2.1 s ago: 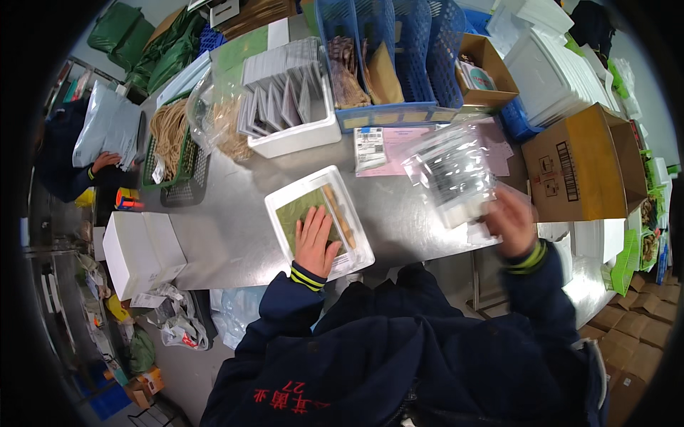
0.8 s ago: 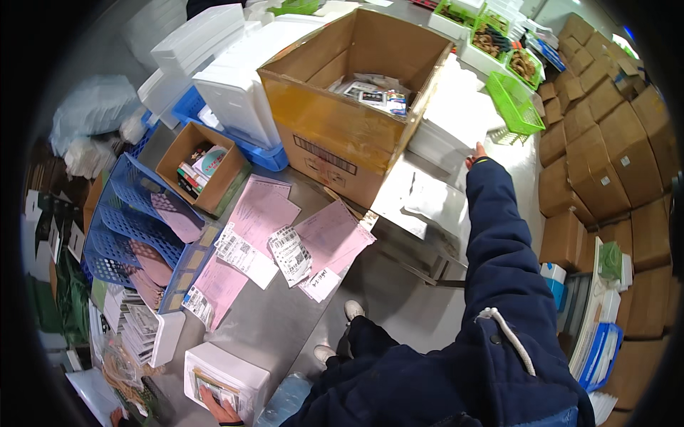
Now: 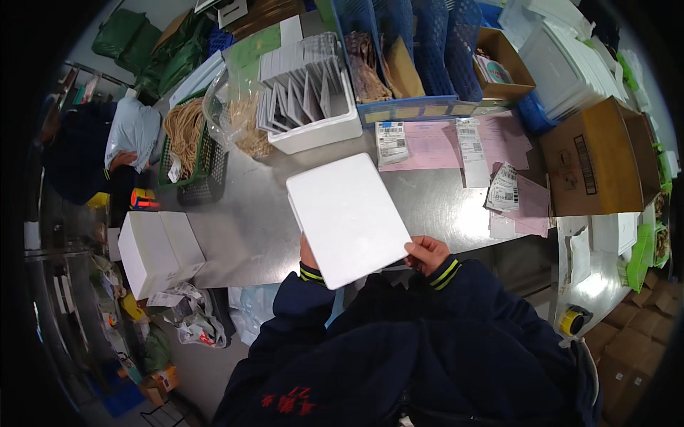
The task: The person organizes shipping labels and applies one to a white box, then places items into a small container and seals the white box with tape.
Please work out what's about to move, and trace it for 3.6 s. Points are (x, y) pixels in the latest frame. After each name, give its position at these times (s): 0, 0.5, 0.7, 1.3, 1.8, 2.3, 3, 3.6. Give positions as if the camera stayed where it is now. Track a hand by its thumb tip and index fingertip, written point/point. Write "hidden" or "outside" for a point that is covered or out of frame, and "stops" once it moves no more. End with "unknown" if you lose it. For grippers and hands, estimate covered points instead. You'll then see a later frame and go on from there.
black and yellow tape dispenser: (575, 319) (575, 319) (575, 319) (575, 319) (568, 330) (428, 188) (385, 183) (397, 209)
left hand: (334, 235)/(331, 223) (365, 157)/(350, 161) (361, 154)/(347, 166) (334, 146)/(319, 154) (339, 148)/(327, 153) (342, 157)/(333, 168) (343, 152)/(339, 161) (372, 207)/(360, 188)
right hand: (411, 246)/(407, 244) (391, 257)/(404, 246) (380, 250)/(394, 231) (469, 258)/(477, 247) (574, 322)/(570, 330) (461, 178)/(448, 187) (407, 162)/(396, 176) (418, 189)/(407, 203)

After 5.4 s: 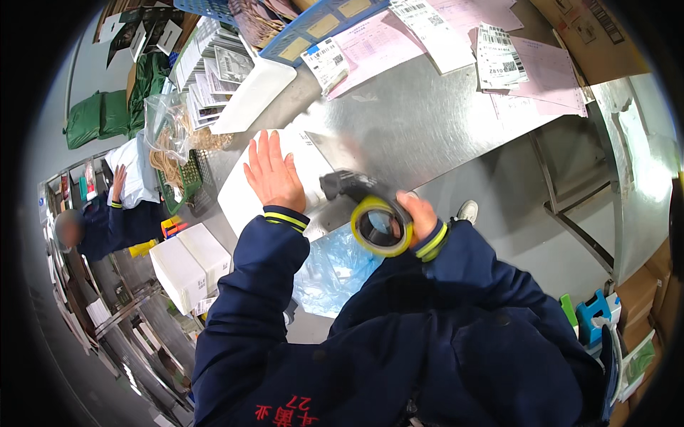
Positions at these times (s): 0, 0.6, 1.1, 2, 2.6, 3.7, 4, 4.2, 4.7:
white foam box: (286, 186) (277, 192) (275, 179) (283, 187) (262, 175) (276, 177) (276, 177) (276, 177) (281, 199)
white foam lid: (271, 188) (265, 192) (262, 182) (270, 186) (249, 175) (265, 181) (265, 181) (265, 181) (266, 199)
black and yellow tape dispenser: (374, 217) (343, 244) (287, 139) (341, 254) (318, 220) (323, 252) (503, 193) (648, 207) (654, 193)
left hand: (289, 156)/(276, 134) (228, 144)/(235, 152) (263, 153)/(247, 141) (247, 113)/(252, 100) (213, 163)/(211, 162) (302, 154)/(302, 148) (321, 207)/(306, 166) (301, 213)/(305, 176) (232, 183)/(230, 184)
right hand: (399, 193)/(383, 198) (390, 221)/(376, 223) (321, 107)/(315, 117) (377, 252)/(363, 247) (374, 185)/(360, 193) (331, 227)/(335, 232) (516, 198)/(518, 200) (632, 202)/(643, 209) (558, 156)/(564, 144)

